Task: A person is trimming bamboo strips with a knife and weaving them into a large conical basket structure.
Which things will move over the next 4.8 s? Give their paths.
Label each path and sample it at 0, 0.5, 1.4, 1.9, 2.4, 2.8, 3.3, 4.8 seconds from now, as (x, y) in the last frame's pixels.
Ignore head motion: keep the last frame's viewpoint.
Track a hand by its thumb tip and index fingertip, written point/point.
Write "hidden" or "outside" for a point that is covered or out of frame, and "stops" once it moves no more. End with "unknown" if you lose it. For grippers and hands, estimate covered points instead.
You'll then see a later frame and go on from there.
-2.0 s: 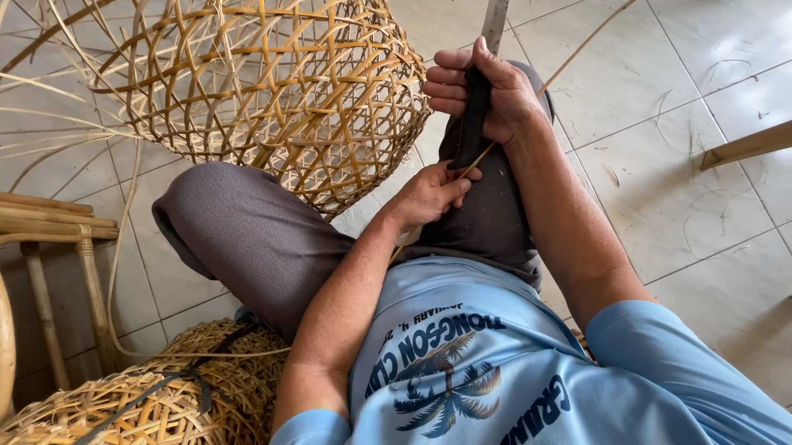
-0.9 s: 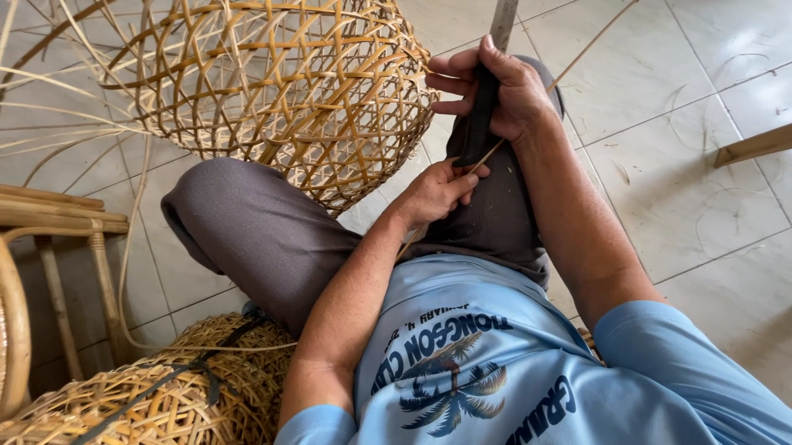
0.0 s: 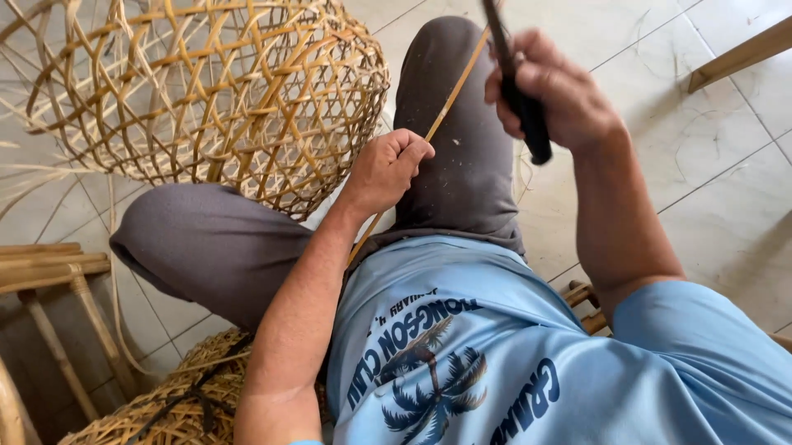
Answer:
black-handled knife: (505, 56) (472, 120) (456, 122) (453, 114) (449, 107) (445, 131) (441, 132) (521, 65)
long thin bamboo strip: (427, 138) (437, 130) (429, 135) (441, 117) (433, 125) (427, 140) (431, 135) (460, 152)
left hand: (423, 149)/(429, 162) (430, 138)/(440, 153) (423, 146)/(435, 142) (444, 117)/(443, 146) (433, 131)/(441, 142) (426, 140)/(444, 119) (438, 132)/(448, 119) (423, 52)/(414, 73)
right hand: (529, 76)/(505, 56) (501, 141)/(482, 117) (479, 128)/(453, 100) (488, 134)/(459, 94) (480, 127)/(454, 91) (474, 145)/(453, 92) (477, 148)/(457, 97) (486, 90)/(488, 82)

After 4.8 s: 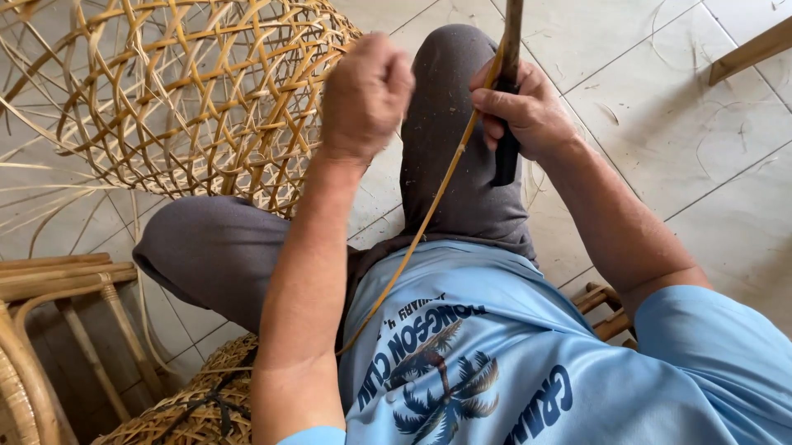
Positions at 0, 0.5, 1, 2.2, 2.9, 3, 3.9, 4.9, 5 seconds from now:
black-handled knife: (510, 68) hidden hidden (476, 49) (466, 146) (466, 166) (494, 79) (482, 104) (465, 111)
long thin bamboo strip: (455, 158) (432, 231) hidden (443, 109) (428, 155) (426, 163) (419, 191) (433, 206) (429, 191)
left hand: (410, 63)/(403, 84) (368, 294)/(373, 277) (93, 230)/(91, 215) (443, 121)/(444, 139) (419, 166)/(427, 179) (416, 175)/(426, 184) (410, 200)/(418, 211) (424, 209)/(429, 222) (422, 200)/(427, 213)

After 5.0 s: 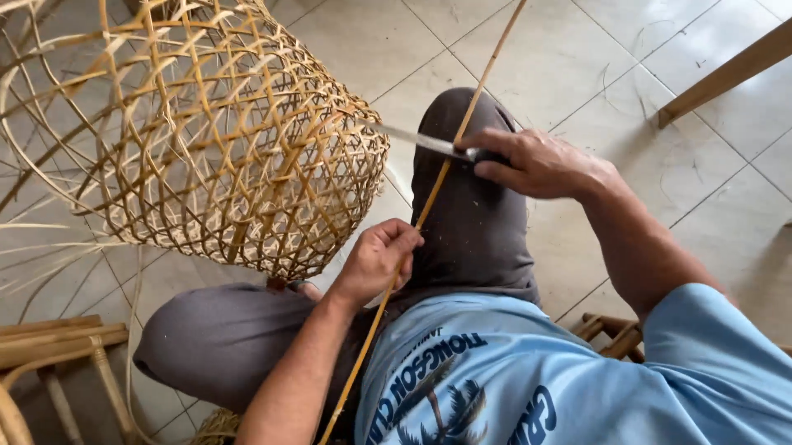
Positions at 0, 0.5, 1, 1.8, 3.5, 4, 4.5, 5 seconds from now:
black-handled knife: (448, 150) (459, 212) (466, 148) (525, 33) (604, 66) (560, 89) (542, 67) (461, 90)
long thin bamboo strip: (420, 225) (423, 217) (421, 243) (403, 128) (493, 37) (420, 86) (346, 149) (403, 145)
left hand: (414, 234)/(419, 247) (420, 236)/(423, 247) (418, 257)/(420, 266) (304, 198)/(298, 193) unknown
right hand: (479, 171)/(464, 151) (508, 205)/(478, 191) (506, 163)/(485, 150) (488, 54)/(509, 32) (627, 8)/(617, 8) (559, 45)/(574, 38) (501, 80)/(528, 64) (449, 119)/(437, 90)

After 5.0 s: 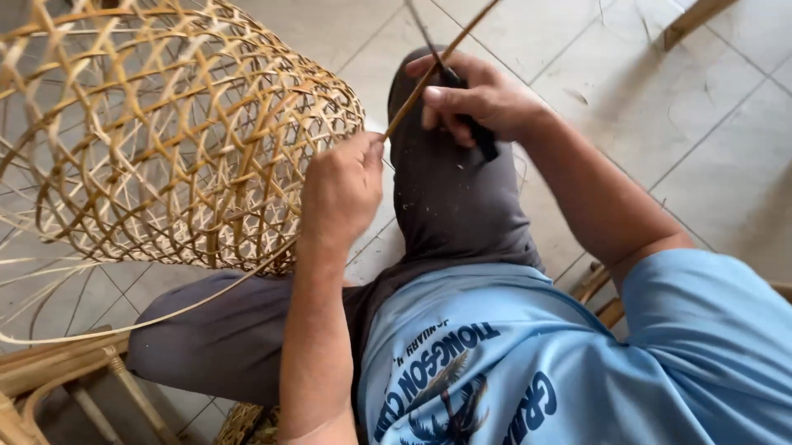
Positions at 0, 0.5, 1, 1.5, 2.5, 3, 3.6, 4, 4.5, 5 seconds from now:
black-handled knife: (443, 68) (486, 74) (451, 102) (427, 111) (391, 108) (361, 128) (359, 130) (392, 78) (396, 133) (387, 133)
long thin bamboo strip: (386, 133) (429, 131) (424, 121) (415, 128) (397, 122) (374, 134) (369, 139) (385, 141) (389, 145) (382, 137)
left hand: (380, 148)/(380, 146) (417, 134)/(425, 145) (417, 126)/(428, 134) (407, 138)/(417, 134) (393, 132)/(410, 144) (380, 135)/(382, 169) (379, 140)/(375, 162) (377, 162)/(392, 147) (389, 152)/(405, 169) (385, 143)/(387, 166)
right hand: (432, 102)/(418, 70) (513, 107)/(506, 73) (480, 114)/(473, 98) (457, 123)/(456, 107) (426, 130)/(404, 76) (402, 149)/(380, 108) (397, 149)/(380, 101) (427, 108)/(410, 67) (429, 146)/(411, 112) (429, 134)/(409, 97)

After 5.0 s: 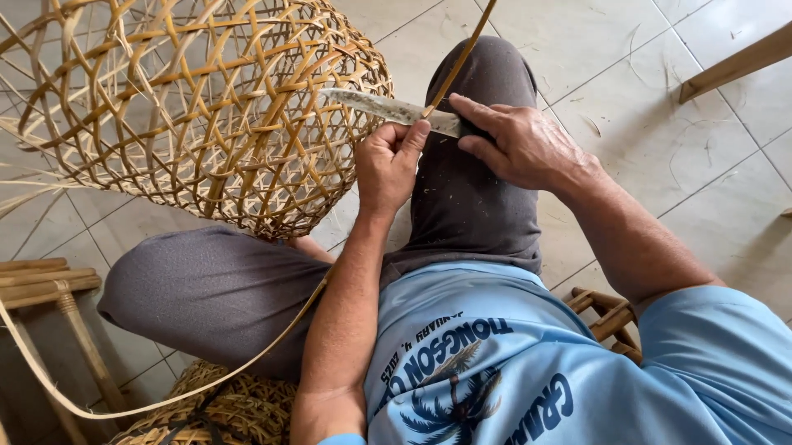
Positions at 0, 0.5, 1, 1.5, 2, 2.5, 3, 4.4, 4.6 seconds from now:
black-handled knife: (427, 119) (446, 115) (533, 45) (509, 82) (534, 79) (489, 141) (560, 76) (524, 52) (501, 65)
long thin bamboo strip: (421, 121) (441, 144) (441, 150) (443, 156) (428, 168) (427, 167) (427, 173) (404, 167) (437, 151)
left hand: (424, 128)/(417, 153) (431, 159)/(444, 148) (427, 168)/(442, 163) (431, 171)/(442, 166) (419, 183)/(430, 173) (417, 178)/(429, 173) (414, 186)/(426, 177) (380, 196)/(392, 162) (433, 166)/(435, 160)
right hand: (470, 129)/(458, 87) (468, 140)/(472, 114) (503, 74)/(518, 74) (520, 125)/(520, 97) (538, 97)/(546, 77) (522, 143)/(516, 129) (559, 93)/(556, 92) (504, 68)/(501, 80) (491, 77)/(479, 100)

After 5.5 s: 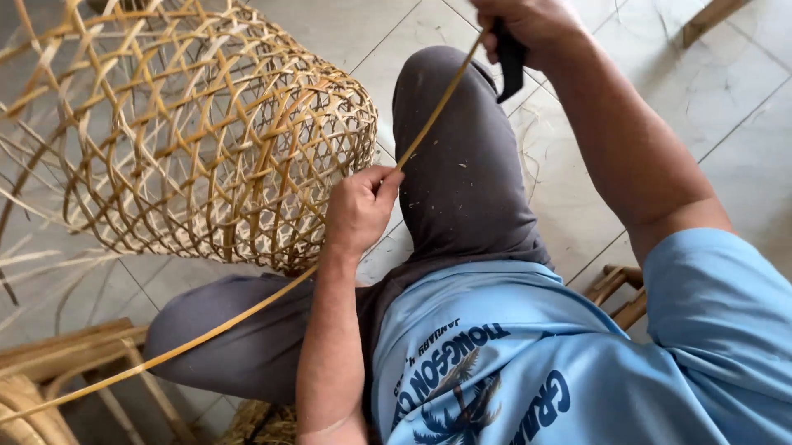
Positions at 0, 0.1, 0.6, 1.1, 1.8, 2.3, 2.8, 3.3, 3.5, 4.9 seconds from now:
black-handled knife: (509, 49) (518, 43) (488, 32) (518, 97) (453, 132) (425, 149) (442, 105) (449, 110) (443, 107) (413, 122)
long thin bamboo strip: (398, 167) (398, 164) (398, 163) (401, 140) (406, 146) (407, 151) (409, 165) (392, 187) (395, 185) (395, 131)
left hand: (398, 179)/(400, 181) (401, 174)/(404, 178) (399, 176)/(400, 175) (400, 148)/(400, 156) (404, 153)/(399, 163) (407, 163)/(397, 177) (408, 171)/(398, 187) (393, 196)/(386, 197) (400, 197)/(395, 172) (409, 135)/(406, 146)
right hand: (477, 1)/(486, 21) (493, 4)/(488, 16) (480, 16)/(466, 44) (544, 122)/(526, 98) (491, 156)/(469, 131) (473, 156)/(446, 135) (475, 130)/(457, 110) (485, 128)/(449, 92) (476, 127)/(440, 92) (448, 136)/(423, 103)

